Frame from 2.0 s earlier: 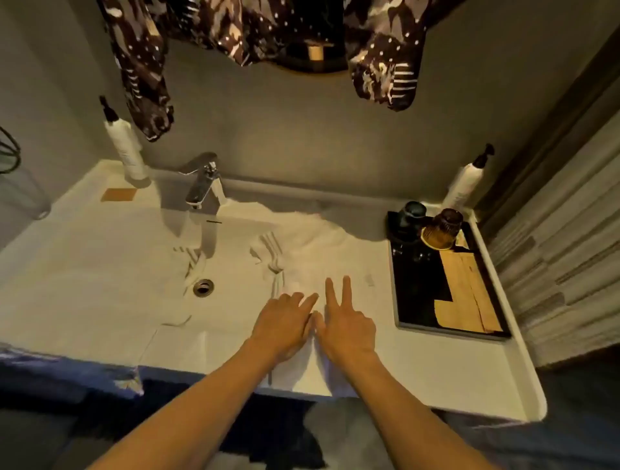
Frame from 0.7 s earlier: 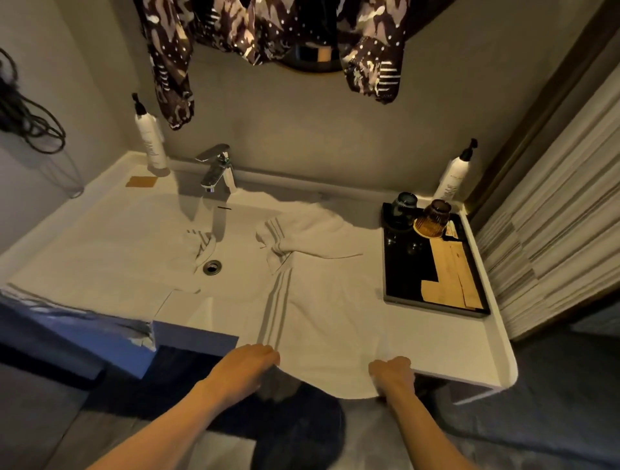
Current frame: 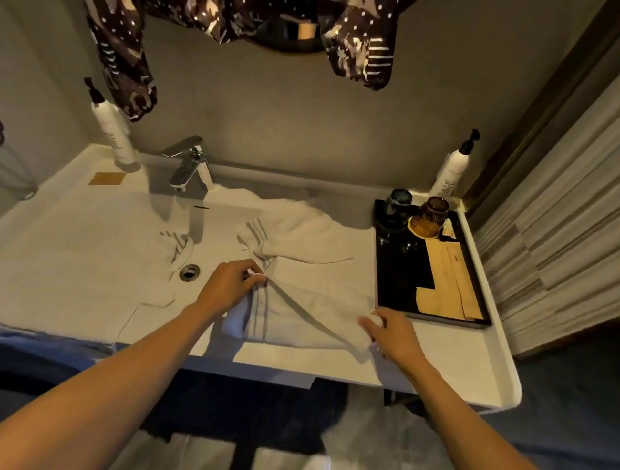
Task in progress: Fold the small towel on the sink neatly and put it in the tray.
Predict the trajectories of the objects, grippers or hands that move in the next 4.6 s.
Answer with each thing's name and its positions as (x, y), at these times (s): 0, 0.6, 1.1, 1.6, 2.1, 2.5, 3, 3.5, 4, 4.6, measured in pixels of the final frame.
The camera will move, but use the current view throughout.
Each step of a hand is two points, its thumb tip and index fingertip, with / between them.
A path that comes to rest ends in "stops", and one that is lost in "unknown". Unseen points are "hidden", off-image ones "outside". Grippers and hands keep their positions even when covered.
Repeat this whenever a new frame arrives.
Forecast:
small white towel with grey stripes: (302, 310) (304, 313) (301, 304) (298, 330) (301, 332) (301, 332) (301, 327) (331, 331) (296, 327) (292, 323)
left hand: (263, 276)/(264, 280) (286, 316)/(296, 306) (255, 292)/(242, 276) (242, 325)/(248, 294) (290, 339)/(287, 307) (281, 334)/(273, 300) (324, 346)/(334, 323) (327, 311)/(339, 309) (262, 306)/(276, 317) (285, 334)/(287, 306)
right hand: (360, 321)/(368, 329) (327, 321)/(320, 309) (349, 328)/(348, 321) (345, 331)/(350, 310) (324, 339)/(337, 313) (327, 336)/(344, 311) (362, 330)/(388, 333) (359, 301)/(375, 297) (267, 300)/(275, 318) (294, 328)/(301, 303)

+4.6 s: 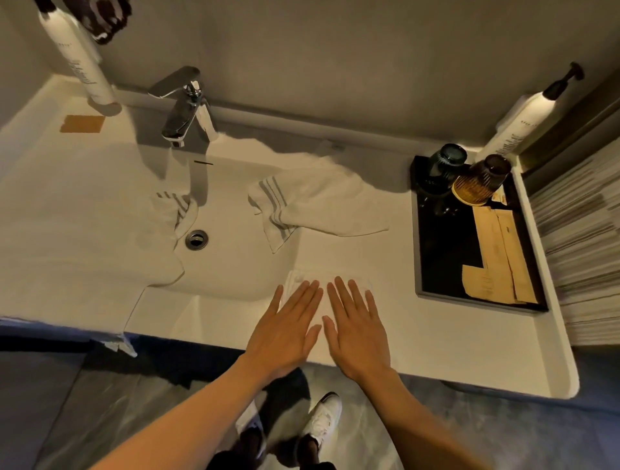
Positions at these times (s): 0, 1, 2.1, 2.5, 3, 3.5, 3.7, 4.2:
small white towel with grey stripes: (325, 310) (328, 330) (324, 313) (327, 309) (327, 305) (329, 271) (364, 271) (463, 208)
left hand: (317, 323)/(317, 290) (297, 352)/(306, 328) (317, 300)/(325, 283) (314, 291)/(319, 269) (314, 285)/(282, 288) (311, 253)/(291, 248) (350, 252)/(329, 258) (444, 196)/(422, 188)
right hand: (327, 316)/(333, 286) (357, 373)/(346, 339) (343, 336)/(336, 295) (349, 336)/(347, 291) (351, 297)/(379, 293) (357, 268)/(366, 264) (392, 265)/(399, 265) (486, 210)/(496, 211)

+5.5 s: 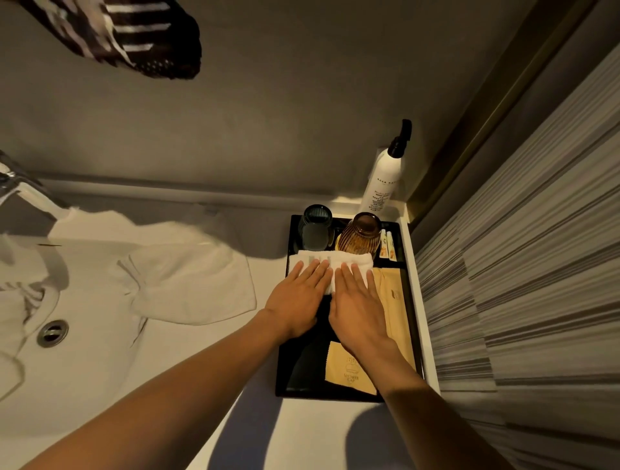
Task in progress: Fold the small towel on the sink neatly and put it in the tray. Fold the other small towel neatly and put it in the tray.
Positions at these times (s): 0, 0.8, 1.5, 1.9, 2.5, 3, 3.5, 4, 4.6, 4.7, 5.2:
small white towel with grey stripes: (189, 283) (198, 278) (164, 264) (88, 282) (72, 310) (145, 450) (160, 468) (141, 456) (150, 413) (158, 410) (170, 408)
left hand: (320, 303)/(332, 262) (159, 298)/(162, 289) (112, 288)/(111, 274) (28, 312)/(13, 312) outside outside outside (13, 437)/(3, 445) (107, 371)/(116, 348) (137, 419)/(156, 382) (83, 396)/(70, 381)
right hand: (335, 299)/(338, 271) (226, 291)/(225, 277) (154, 255)/(157, 252) outside (158, 244)/(176, 249) outside outside (254, 440)/(245, 449) (194, 394)/(199, 372) (164, 400)/(173, 372) (239, 430)/(266, 418)

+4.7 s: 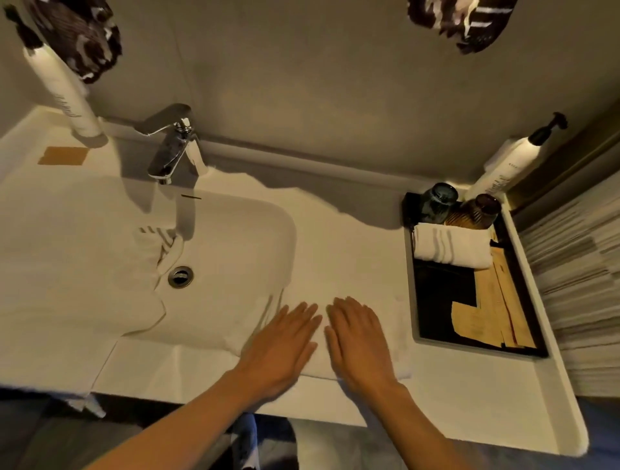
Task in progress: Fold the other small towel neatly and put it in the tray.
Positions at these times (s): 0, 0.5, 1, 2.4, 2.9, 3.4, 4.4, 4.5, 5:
small white towel with grey stripes: (325, 337) (327, 339) (360, 381) (315, 352) (327, 377) (328, 396) (332, 364) (330, 366) (325, 373)
left hand: (311, 342)/(317, 315) (250, 322)/(229, 311) (279, 370)/(268, 336) (307, 371)/(309, 339) (306, 403)/(309, 368) (283, 419)/(301, 402) (303, 331)/(273, 330) (308, 335)/(272, 333) (307, 359)/(272, 338)
right hand: (332, 329)/(330, 309) (390, 362)/(410, 356) (443, 397)/(451, 402) (320, 358)/(325, 330) (385, 378)/(392, 355) (360, 442)/(350, 412) (371, 346)/(384, 353) (375, 345)/(383, 353) (344, 358)/(356, 352)

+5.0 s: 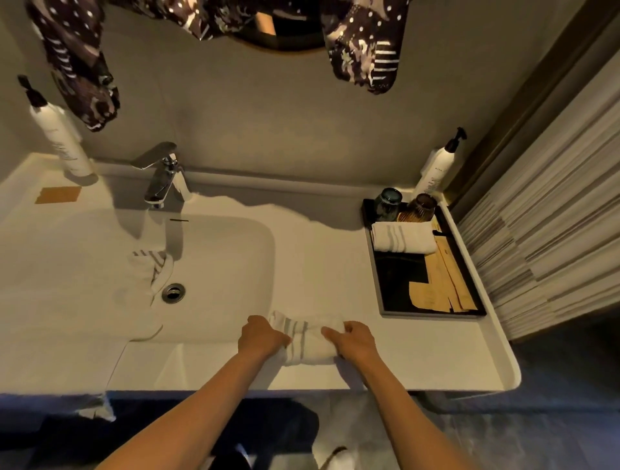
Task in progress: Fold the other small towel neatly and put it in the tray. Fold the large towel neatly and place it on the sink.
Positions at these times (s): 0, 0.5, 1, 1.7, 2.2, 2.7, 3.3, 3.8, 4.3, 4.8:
small white towel with grey stripes: (307, 339) (405, 273) (425, 262) (418, 267) stops
large white towel with grey stripes: (63, 315) (63, 315) (63, 315) (63, 315) (63, 315) (63, 315) (18, 323) outside (116, 222) (276, 243)
left hand: (293, 338)/(262, 328) (386, 273)/(376, 271) (405, 281)/(413, 269) (401, 269)/(403, 256) (415, 276)/(407, 258) (390, 259)/(388, 255) (106, 354)/(84, 341) (8, 271)/(18, 273) (27, 160)/(33, 135) (74, 109)/(80, 113)
right hand: (323, 333)/(333, 330) (427, 269)/(425, 270) (450, 255)/(455, 250) (431, 256)/(432, 257) (432, 273)/(422, 270) (403, 235)/(387, 232) (123, 320)/(127, 323) (96, 324)/(89, 315) (183, 200)/(209, 163) (417, 222)/(408, 214)

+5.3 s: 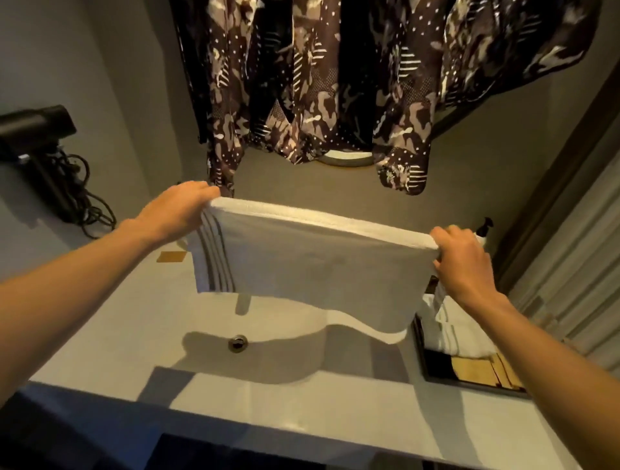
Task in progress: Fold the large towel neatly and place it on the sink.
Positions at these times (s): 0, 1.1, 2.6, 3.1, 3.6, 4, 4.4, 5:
large white towel with grey stripes: (315, 266) (287, 402) (316, 366) (334, 392) (391, 378) (428, 394) (431, 396) (406, 397)
left hand: (210, 216)/(211, 210) (142, 382)/(133, 397) (288, 405)/(288, 403) (277, 435)/(300, 420) (343, 399)/(344, 404) (340, 420)/(330, 410) (310, 368)/(287, 359) (283, 369)/(275, 378)
right hand: (438, 257)/(439, 246) (433, 413)/(433, 415) (387, 370)/(396, 376) (440, 411)/(442, 408) (487, 387)/(499, 385) (545, 393)/(552, 400) (536, 391)/(539, 392) (533, 399)/(540, 399)

